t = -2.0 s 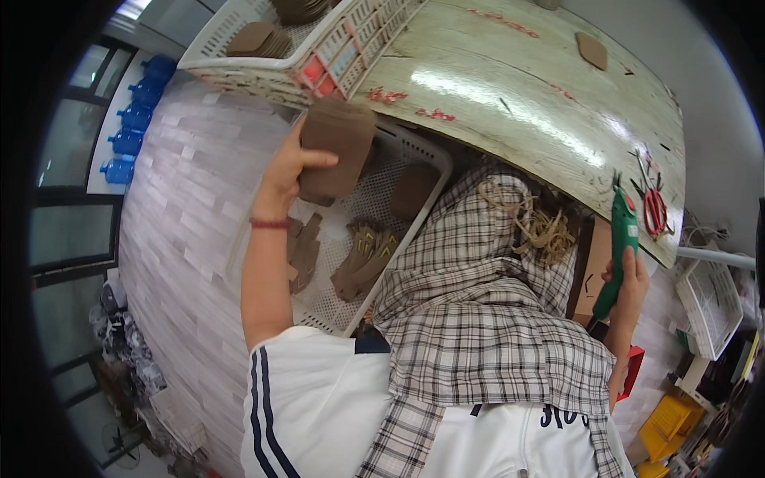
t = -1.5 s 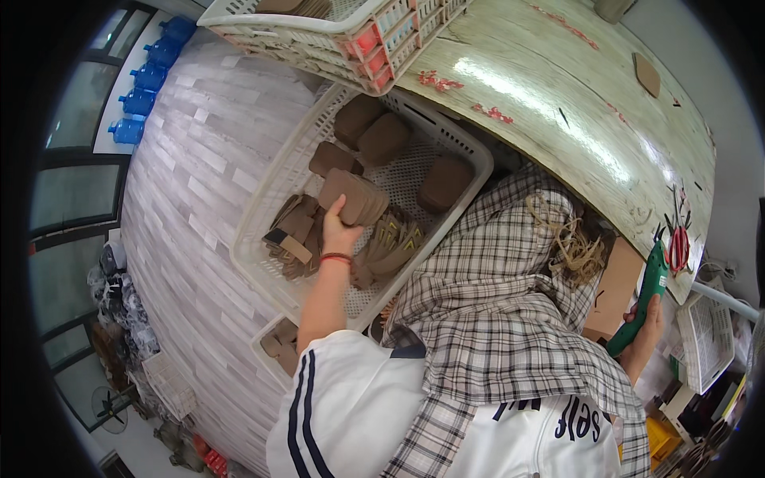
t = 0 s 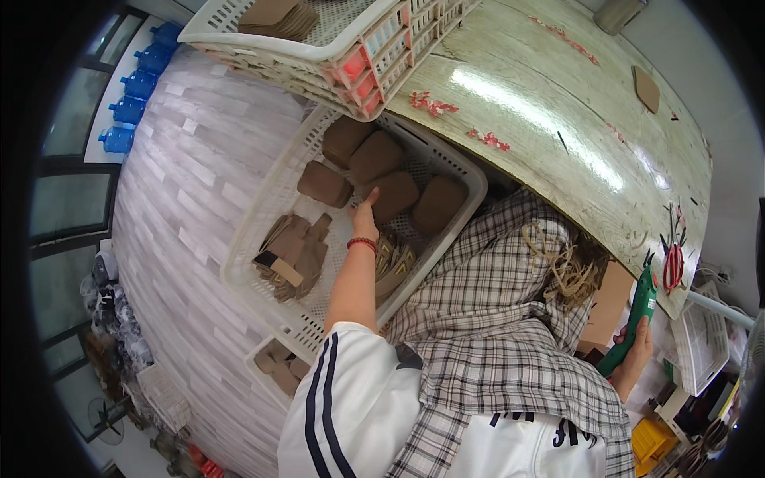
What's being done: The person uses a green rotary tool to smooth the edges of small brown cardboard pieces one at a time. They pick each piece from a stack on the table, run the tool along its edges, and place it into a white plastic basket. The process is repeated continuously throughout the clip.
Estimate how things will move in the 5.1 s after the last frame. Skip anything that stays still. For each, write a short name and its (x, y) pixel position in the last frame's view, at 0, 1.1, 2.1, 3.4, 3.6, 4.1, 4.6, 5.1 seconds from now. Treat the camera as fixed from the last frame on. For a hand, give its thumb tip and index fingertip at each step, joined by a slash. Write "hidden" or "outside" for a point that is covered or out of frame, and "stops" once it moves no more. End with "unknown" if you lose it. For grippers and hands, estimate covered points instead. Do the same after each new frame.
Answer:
green rotary cutting tool: (639, 313) (642, 307) (643, 308) (641, 319) (635, 322) (633, 333) (628, 328) (630, 326)
stack of rough-edged brown pieces: (375, 157) (375, 157) (378, 156) (375, 186) (427, 188) (708, 243) (731, 283) (731, 283)
left hand: (378, 190)/(356, 206) (365, 171)/(369, 177) (369, 159)/(370, 163) (341, 197)/(344, 180) (359, 194)/(366, 160) (629, 168)/(619, 149) (615, 152)/(627, 117) (629, 155)/(637, 133)
right hand: (647, 318)/(634, 323) (648, 315)/(636, 323) (651, 313)/(637, 322) (643, 327)/(633, 332) (640, 326)/(630, 330) (634, 341)/(625, 338) (628, 337)/(622, 329) (628, 335)/(622, 328)

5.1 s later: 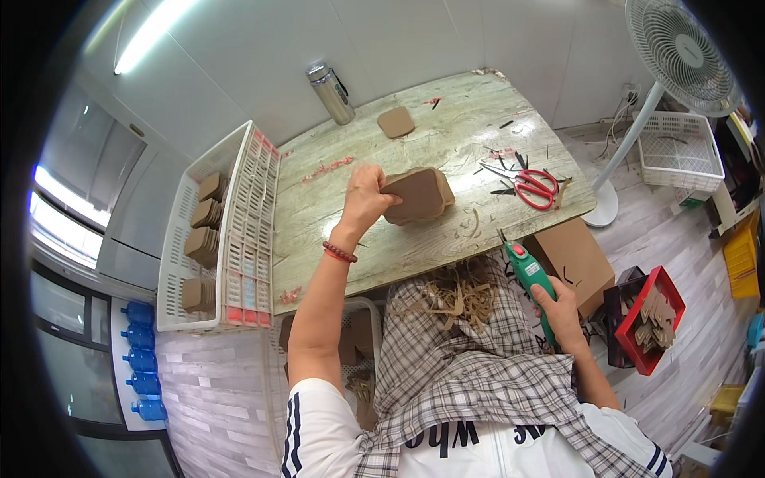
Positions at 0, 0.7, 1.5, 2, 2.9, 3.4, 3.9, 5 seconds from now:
green rotary cutting tool: (533, 278) (504, 271) (503, 270) (516, 255) (525, 289) (519, 290) (514, 301) (487, 282)
brown rounded cardboard piece: (411, 196) (401, 207) (419, 220) (450, 238) (453, 271) (454, 285) (426, 288) (372, 273)
left hand: (395, 199)/(378, 186) (404, 215)/(394, 202) (425, 227)/(414, 211) (455, 249)/(444, 230) (445, 276)/(448, 255) (443, 288)/(447, 268) (419, 275)/(413, 264) (366, 264)/(363, 250)
right hand: (534, 288)/(533, 286) (506, 284)/(504, 275) (506, 282)/(503, 273) (520, 269)/(515, 265) (532, 308)/(532, 291) (527, 301)/(523, 300) (524, 311)/(520, 309) (493, 293)/(491, 291)

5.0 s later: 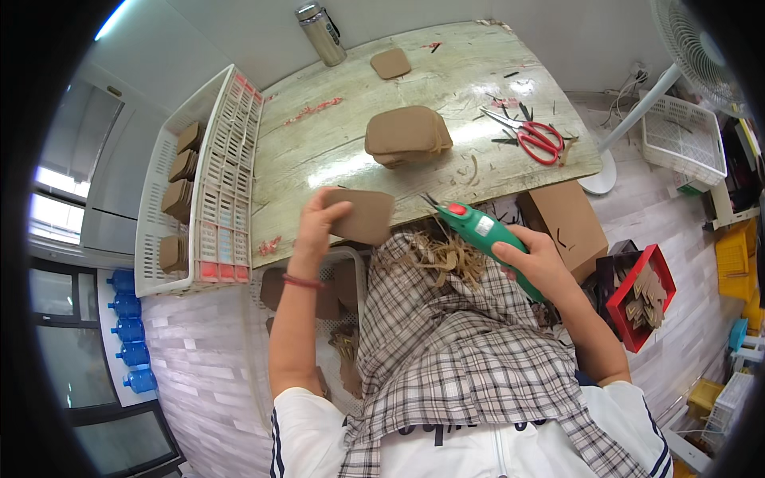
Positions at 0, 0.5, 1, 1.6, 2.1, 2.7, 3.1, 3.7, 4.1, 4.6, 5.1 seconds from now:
green rotary cutting tool: (488, 235) (509, 250) (516, 251) (510, 236) (513, 219) (530, 229) (530, 248) (526, 251) (522, 256) (527, 254) (522, 264)
brown rounded cardboard piece: (360, 216) (342, 209) stops
brown rounded cardboard piece: (403, 130) (403, 130) (384, 122) (412, 157) (440, 176) (445, 193) (445, 209) (452, 232) (446, 243) (430, 228) (435, 227)
left hand: (353, 209)/(350, 194) (391, 137)/(384, 105) (380, 139)/(365, 131) (417, 170)/(400, 151) (447, 190)/(430, 166) (445, 206)/(435, 178) (433, 217)/(434, 194) (438, 237)/(444, 218) (429, 245)/(441, 228) (419, 234)/(423, 212) (424, 235)/(424, 209)
right hand: (495, 248)/(491, 246) (516, 261)/(513, 260) (521, 263)/(518, 259) (514, 253)/(511, 242) (519, 236)/(514, 227) (539, 245)/(531, 242) (539, 269)/(539, 252) (535, 264)/(527, 262) (533, 268)/(524, 266) (536, 269)/(531, 264) (534, 280)/(528, 271)

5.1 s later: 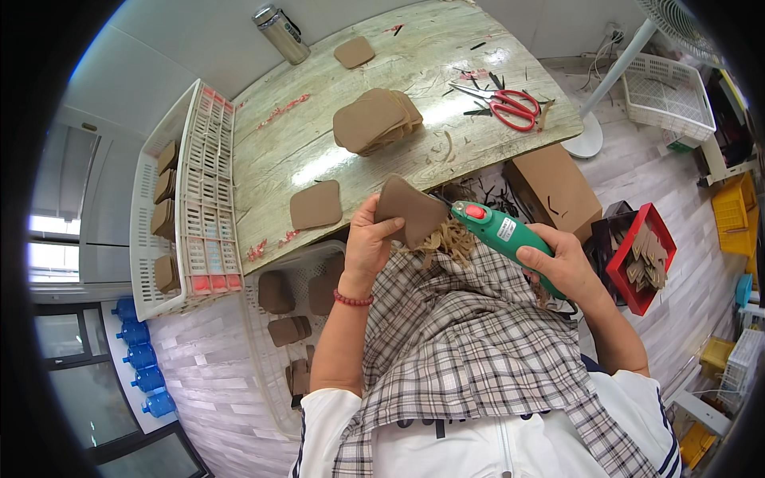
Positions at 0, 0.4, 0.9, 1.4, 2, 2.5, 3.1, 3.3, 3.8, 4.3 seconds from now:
green rotary cutting tool: (506, 237) (513, 228) (500, 244) (487, 278) (477, 276) (468, 272) (491, 238) (492, 233) (497, 232) (490, 203)
brown rounded cardboard piece: (410, 210) (410, 222) (400, 256) (387, 284) (393, 280) (398, 290) (313, 207) stops
brown rounded cardboard piece: hidden hidden hidden hidden hidden hidden (372, 118) (372, 118) (371, 116) (369, 139)
left hand: (402, 220)/(399, 194) (400, 225)/(398, 209) (388, 261)/(389, 235) (379, 274)/(377, 267) (393, 268)/(393, 259) (403, 281)/(408, 261) (304, 191)/(292, 176) (334, 148)/(316, 126) (363, 131)/(341, 121) (371, 148)/(360, 135)
right hand: (519, 252)/(513, 243) (522, 246)/(518, 233) (512, 264)/(510, 247) (501, 298)/(499, 270) (490, 298)/(487, 269) (480, 293)/(475, 267) (502, 253)/(497, 241) (502, 249)/(500, 239) (506, 247)/(503, 237) (496, 221)/(493, 210)

